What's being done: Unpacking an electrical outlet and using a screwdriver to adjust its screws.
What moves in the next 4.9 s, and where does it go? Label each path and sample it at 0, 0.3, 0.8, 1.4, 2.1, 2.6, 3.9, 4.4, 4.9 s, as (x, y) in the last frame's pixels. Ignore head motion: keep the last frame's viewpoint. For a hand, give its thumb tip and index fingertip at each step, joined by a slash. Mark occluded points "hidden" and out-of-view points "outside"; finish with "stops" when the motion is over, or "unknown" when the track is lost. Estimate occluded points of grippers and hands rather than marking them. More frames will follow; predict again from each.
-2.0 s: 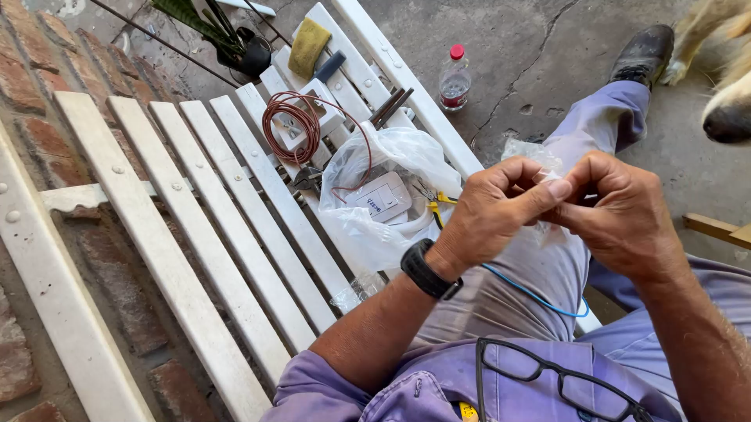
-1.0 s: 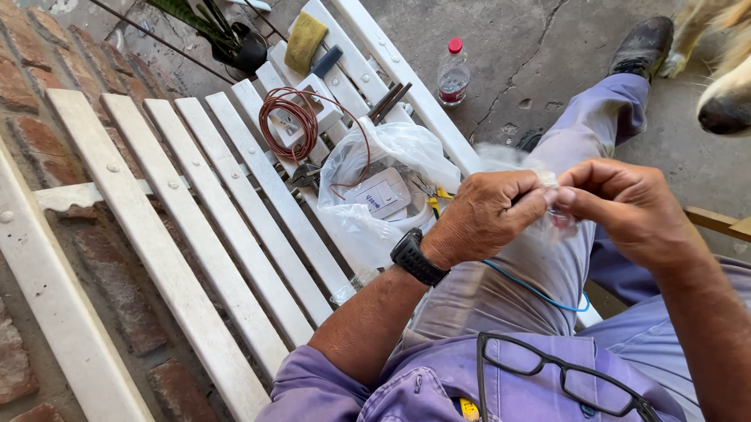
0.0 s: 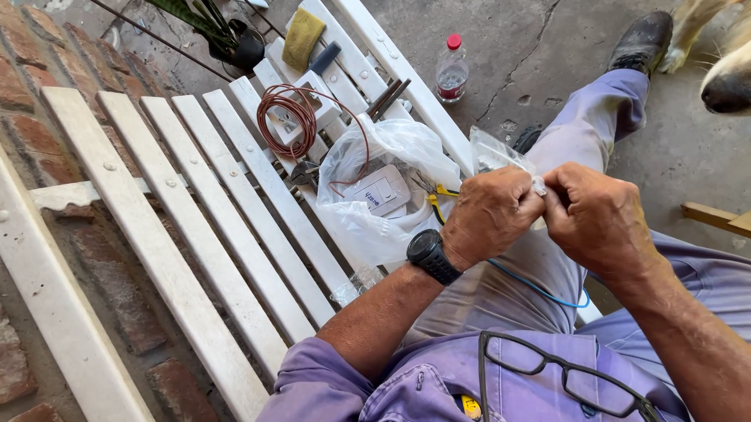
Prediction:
white electrical outlet: (499, 164) (496, 165) (505, 165) (518, 165) (511, 169) (499, 176) (531, 183) (548, 188) (527, 181)
clear plastic outlet wrapper: (501, 158) (496, 158) (510, 160) (519, 161) (514, 167) (504, 172) (547, 183) (561, 182) (539, 183)
left hand: (534, 190)/(516, 206) (536, 188)/(519, 202) (536, 180)/(502, 202) (538, 186)/(523, 200) (533, 191)/(513, 208) (522, 206)/(502, 218) (546, 190)/(546, 163) (553, 173)/(549, 174) (521, 144)/(519, 154)
right hand: (550, 192)/(550, 191) (549, 189)/(550, 192) (534, 177)/(538, 182) (540, 193)/(535, 189) (542, 196)/(551, 212) (531, 199)/(547, 212) (568, 193)/(564, 197) (576, 176)/(573, 184) (560, 195)/(562, 206)

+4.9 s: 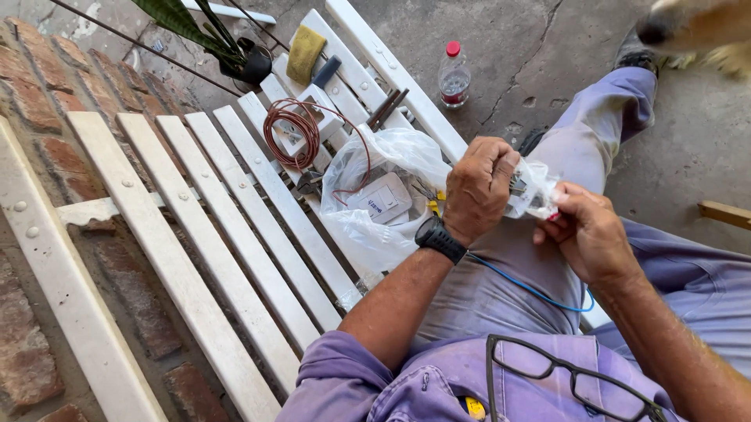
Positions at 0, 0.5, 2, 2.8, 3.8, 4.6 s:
white electrical outlet: (520, 188) (511, 181) (492, 187) (492, 183) (503, 168) (492, 187)
clear plastic outlet wrapper: (532, 190) (528, 180) (512, 176) (507, 175) (528, 147) (482, 143)
left hand: (511, 152)/(510, 162) (494, 152)/(495, 158) (489, 147)/(475, 171) (476, 144)/(476, 164) (466, 132)/(471, 144) (422, 123)/(474, 115)
right hand: (555, 200)/(557, 211) (532, 206)/(551, 189) (513, 200)/(512, 208) (515, 203)/(523, 188) (525, 178)/(525, 168) (526, 185)/(521, 189)

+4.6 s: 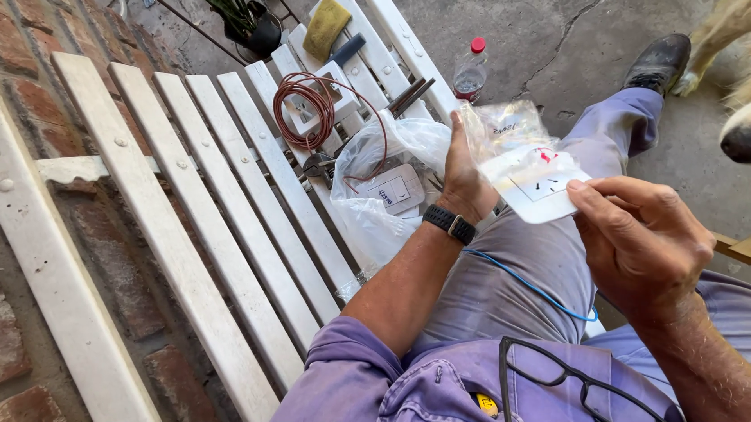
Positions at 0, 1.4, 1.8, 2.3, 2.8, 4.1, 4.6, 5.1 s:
white electrical outlet: (540, 185) (559, 216) (553, 218) (552, 185) (497, 196) (348, 146) (301, 124) (284, 114)
clear plastic outlet wrapper: (512, 141) (415, 93) (355, 70) stops
yellow-handled pliers: (449, 198) (449, 198) (449, 198) (449, 198) (449, 198) (449, 198) (434, 191) (433, 192)
left hand: (452, 112)/(504, 111) (407, 90)/(393, 87) (337, 68)/(280, 57) (510, 154)/(523, 158) (463, 145)/(530, 142) (301, 119)/(348, 92) (249, 105)/(292, 69) (229, 92)/(282, 60)
right hand: (577, 186)/(574, 189) (584, 218)/(572, 202) (577, 218)/(565, 199) (552, 206)/(563, 167) (551, 227)/(572, 179) (469, 227)/(471, 210) (440, 214)/(457, 193) (447, 209)/(455, 195)

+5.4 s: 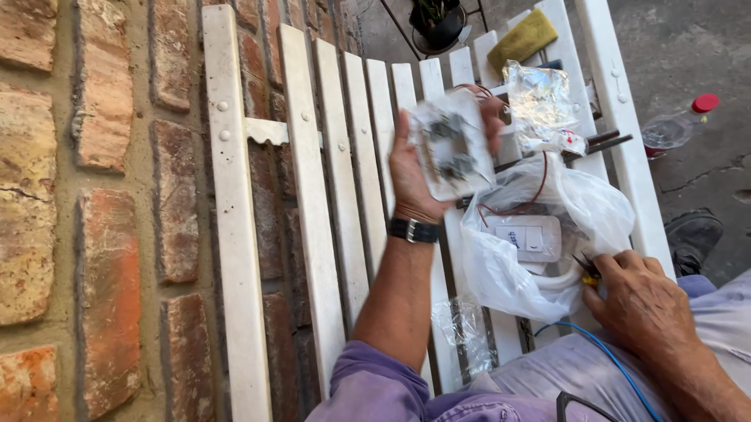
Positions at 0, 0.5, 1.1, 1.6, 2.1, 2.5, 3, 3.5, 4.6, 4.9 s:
white electrical outlet: (452, 147) (402, 132) (483, 164) (518, 182) (522, 185) (543, 193) (606, 228) (632, 253) (613, 250) (612, 248)
yellow-handled pliers: (589, 274) (595, 285) (635, 278) (614, 289) (594, 288) (651, 319) stops
left hand: (401, 111)/(472, 92) (341, 105)/(412, 70) (425, 123)/(511, 104) (460, 138)/(558, 127) (464, 139)/(565, 133) (491, 150)/(596, 143) (570, 173)/(671, 186) (593, 177)/(699, 208) (594, 189)/(678, 211) (596, 194)/(681, 213)
right hand: (583, 291)/(600, 272) (589, 307)/(600, 270) (634, 297)/(619, 254) (615, 300)/(607, 271) (586, 297)/(599, 265) (650, 317)/(649, 292) (705, 337)/(705, 309) (659, 337)/(678, 288) outside/(709, 390) outside

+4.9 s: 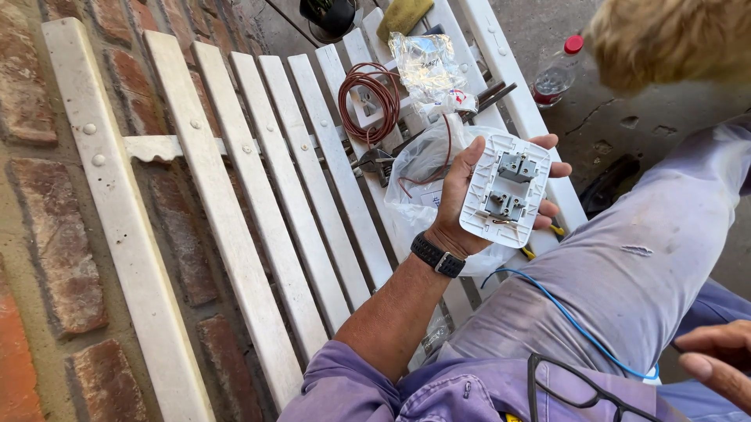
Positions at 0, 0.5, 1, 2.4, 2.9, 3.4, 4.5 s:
white electrical outlet: (506, 188) (497, 189) (442, 163) (582, 250) (579, 277) (562, 261) (507, 189)
left hand: (480, 141)/(553, 142) (475, 138)/(554, 151) (411, 118)/(474, 103) (587, 196)/(660, 201) (581, 220)/(660, 228) (560, 209)/(637, 213) (487, 155)/(552, 147)
right hand: (687, 361)/(678, 344) (631, 348)/(624, 341) (561, 285)/(561, 265) (613, 296)/(645, 306) unknown

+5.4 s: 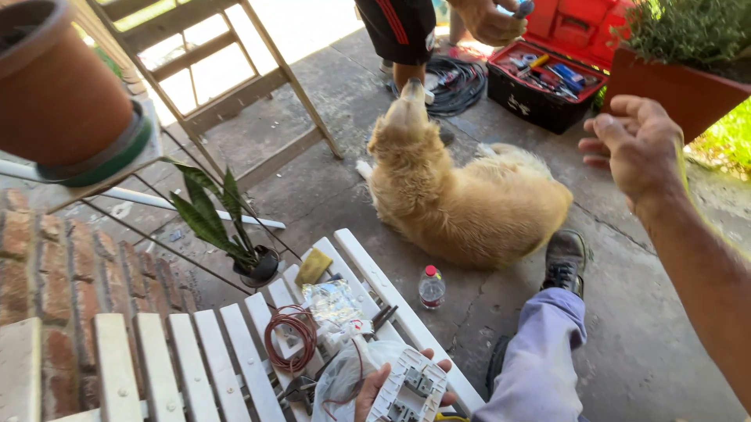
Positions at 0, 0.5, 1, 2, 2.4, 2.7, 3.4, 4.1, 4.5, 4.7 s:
white electrical outlet: (407, 393) (409, 389) (411, 385) (425, 373) (420, 365) (422, 369) (424, 375) (426, 381) stops
blue-handled screwdriver: hidden (525, 35) (613, 236) (613, 370) (613, 417) outside outside outside outside outside
right hand: (597, 120)/(606, 106) (546, 46)/(572, 20) (642, 202)/(639, 216) outside outside outside outside outside outside outside

